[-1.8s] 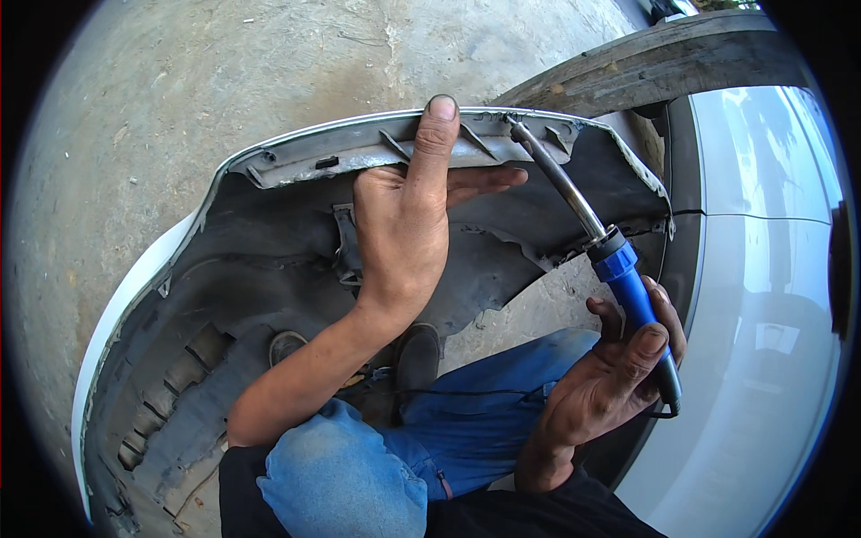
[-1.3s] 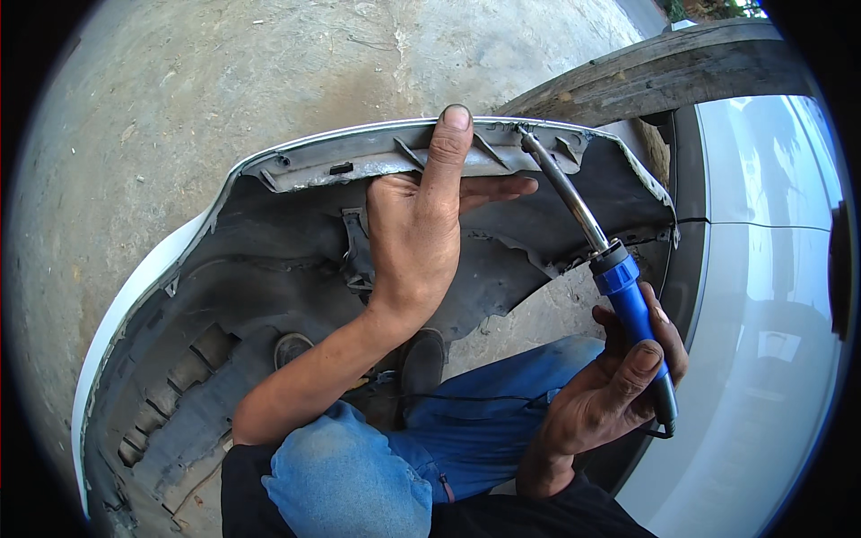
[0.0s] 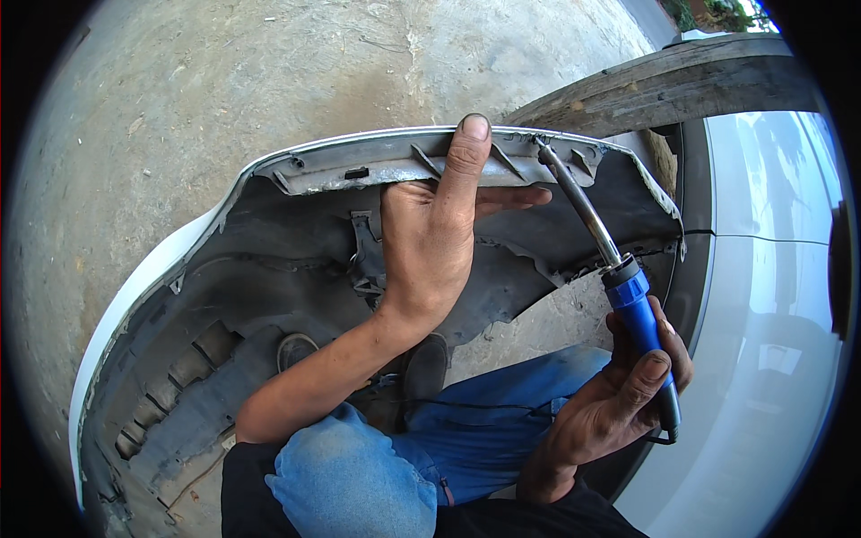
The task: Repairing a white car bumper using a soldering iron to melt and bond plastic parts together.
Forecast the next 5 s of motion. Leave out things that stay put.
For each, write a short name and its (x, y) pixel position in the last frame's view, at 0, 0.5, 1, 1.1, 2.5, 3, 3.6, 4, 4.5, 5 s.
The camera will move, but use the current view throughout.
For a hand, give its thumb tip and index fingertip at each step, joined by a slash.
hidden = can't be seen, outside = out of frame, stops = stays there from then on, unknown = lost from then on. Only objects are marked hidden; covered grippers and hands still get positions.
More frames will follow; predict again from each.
left hand: (477, 122)/(512, 194) (483, 128)/(517, 164) (481, 125)/(518, 161) (479, 123)/(509, 185) (479, 123)/(516, 183) (480, 126)/(515, 178) (481, 125)/(516, 180) (479, 123)/(518, 176) (476, 127)/(516, 159) (478, 127)/(514, 163)
right hand: (659, 364)/(662, 329) (656, 363)/(661, 331) (655, 366)/(659, 334) (654, 366)/(659, 335) (640, 383)/(649, 345) stops

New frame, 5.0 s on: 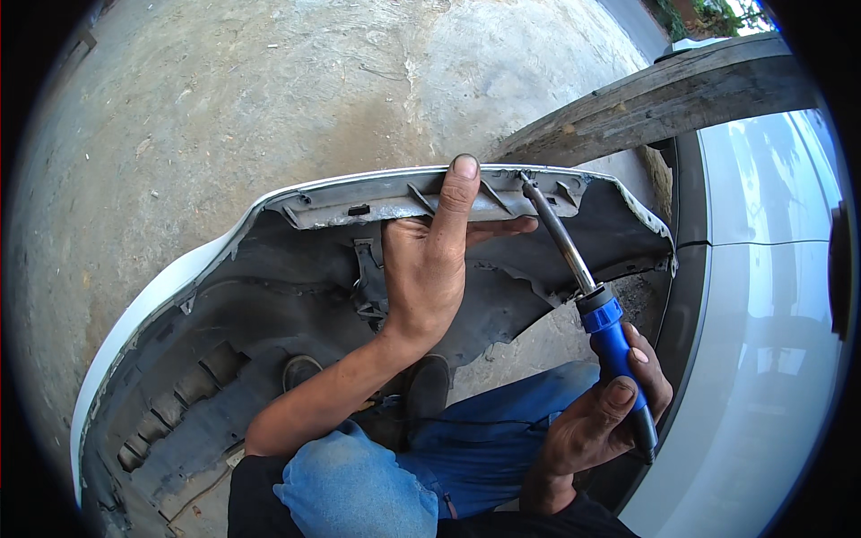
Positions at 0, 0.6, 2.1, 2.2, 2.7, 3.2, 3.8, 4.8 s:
blue-handled soldering iron: (593, 299) (595, 298) (577, 302) (576, 305) (575, 323) (572, 321) (577, 321) (590, 311)
white car bumper: (339, 296) (339, 295) (346, 301) (345, 302) (348, 307) (354, 309) (360, 309) (335, 311)
left hand: (468, 162)/(504, 193) (467, 163)/(502, 184) (478, 215)/(471, 195) (474, 218)/(471, 198) (481, 226)/(486, 212) (478, 223)/(487, 215) (484, 220)/(500, 212) (496, 213)/(512, 213)
right hand: (625, 391)/(634, 358) (625, 387)/(634, 358) (603, 388)/(613, 360) (604, 393)/(615, 364) (597, 417)/(610, 383) (592, 415)/(608, 382) (596, 415)/(613, 383) (618, 398)/(628, 367)

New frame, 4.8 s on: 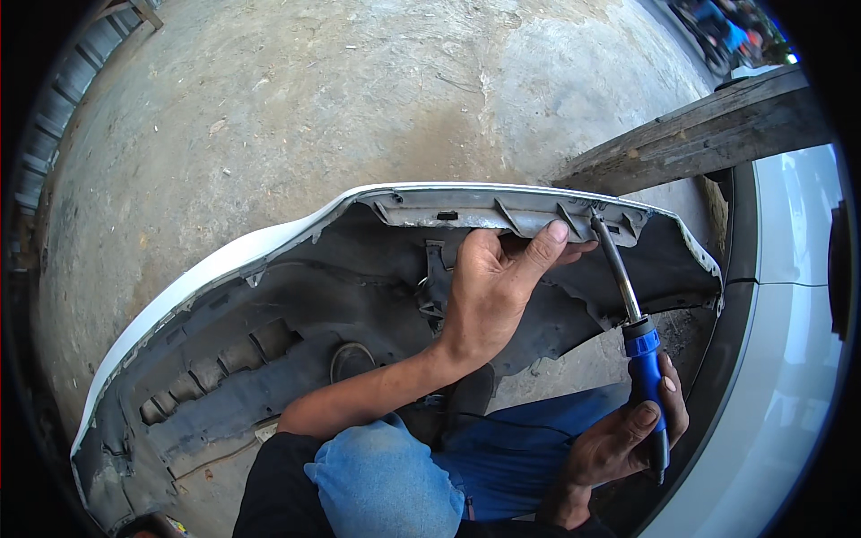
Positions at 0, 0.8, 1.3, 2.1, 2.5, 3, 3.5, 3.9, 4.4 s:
blue-handled soldering iron: (638, 328) (638, 326) (634, 325) (628, 327) (720, 326) (691, 358) (572, 395) (577, 378) hidden
left hand: (563, 225)/(577, 227) (564, 222)/(579, 228) (516, 175)/(577, 226) (503, 170)/(554, 220) (500, 170)/(551, 211) (497, 168)/(542, 201) (490, 170)/(535, 208) (494, 166)/(541, 205) (488, 166)/(531, 197)
right hand: (652, 414)/(665, 387) (651, 412)/(664, 385) (648, 413)/(661, 384) (638, 419)/(654, 392) (744, 412)/(734, 365) (691, 393)/(684, 369) (574, 416)/(564, 407) (586, 379)/(568, 375) (579, 231)/(557, 221)

